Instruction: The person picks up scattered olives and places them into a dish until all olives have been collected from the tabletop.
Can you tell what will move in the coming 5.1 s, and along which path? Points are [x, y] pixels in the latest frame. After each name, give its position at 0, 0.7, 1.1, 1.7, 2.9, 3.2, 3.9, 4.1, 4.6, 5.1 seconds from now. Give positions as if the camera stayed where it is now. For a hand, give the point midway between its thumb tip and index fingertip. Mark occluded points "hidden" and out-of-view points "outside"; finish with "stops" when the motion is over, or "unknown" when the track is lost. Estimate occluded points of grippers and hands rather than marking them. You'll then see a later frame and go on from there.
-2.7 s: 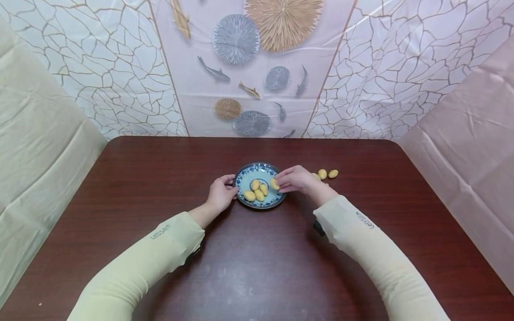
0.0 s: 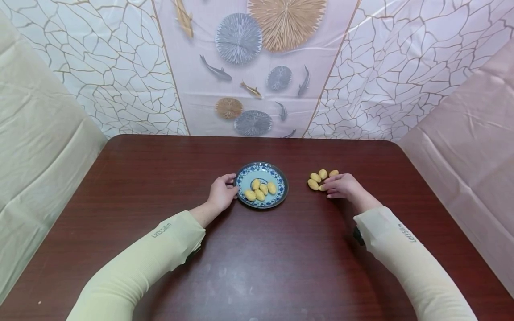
yellow olive: [323, 187] [322, 189] [319, 181] [305, 174] [272, 178] [269, 178] stops
right hand: [325, 186] [324, 187] [323, 180] [310, 171] [278, 175] [276, 176] [276, 176] [284, 168] [317, 157] [335, 163]

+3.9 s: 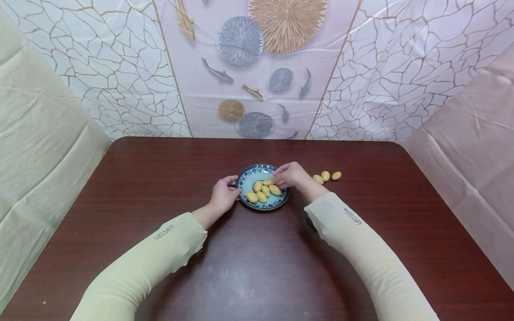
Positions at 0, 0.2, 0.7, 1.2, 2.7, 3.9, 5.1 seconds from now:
yellow olive: [336, 176] [336, 176] [336, 176] [336, 176] [334, 172] [299, 164] [272, 171]
right hand: [278, 177] [286, 170] [319, 158] [337, 165] [336, 170] [305, 161] [278, 168]

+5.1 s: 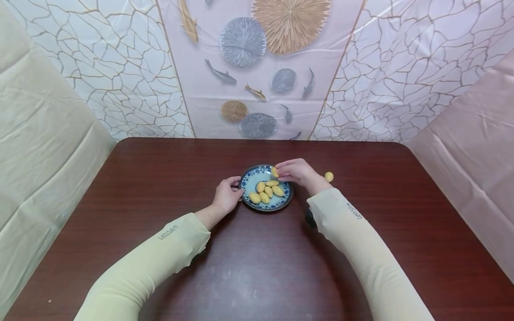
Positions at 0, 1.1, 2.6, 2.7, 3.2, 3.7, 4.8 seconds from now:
yellow olive: [328, 177] [328, 177] [328, 177] [328, 177] [328, 176] [327, 174] [297, 166]
right hand: [281, 169] [276, 171] [334, 167] [332, 171] [332, 174] [332, 172] [304, 163]

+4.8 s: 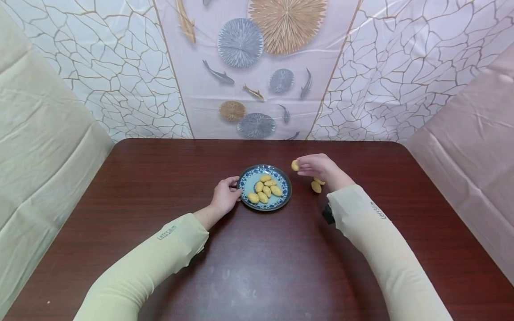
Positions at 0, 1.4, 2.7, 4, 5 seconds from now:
yellow olive: [295, 166] [259, 179] [251, 187] stops
right hand: [302, 162] [265, 175] [262, 176] [320, 166] [322, 176]

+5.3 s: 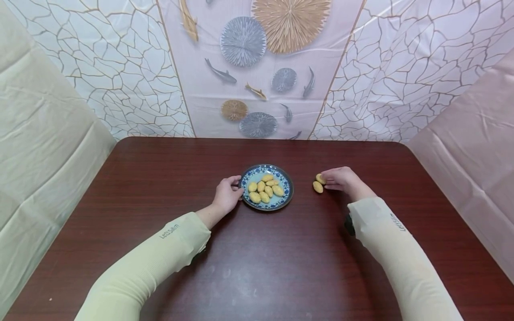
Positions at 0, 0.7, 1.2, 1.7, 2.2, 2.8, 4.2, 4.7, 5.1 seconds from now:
yellow olive: [320, 178] [309, 169] [293, 167] [277, 169] [262, 175] [258, 177] stops
right hand: [324, 175] [314, 166] [298, 163] [283, 166] [267, 171] [262, 173] [306, 167] [321, 178] [322, 184]

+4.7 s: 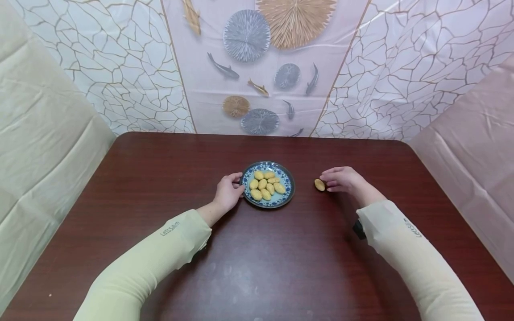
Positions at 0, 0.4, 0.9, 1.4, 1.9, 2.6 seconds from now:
yellow olive: [320, 185] [320, 185] [319, 185] [315, 183] [305, 175] [288, 175]
right hand: [324, 176] [324, 182] [323, 182] [319, 181] [311, 173] [293, 172]

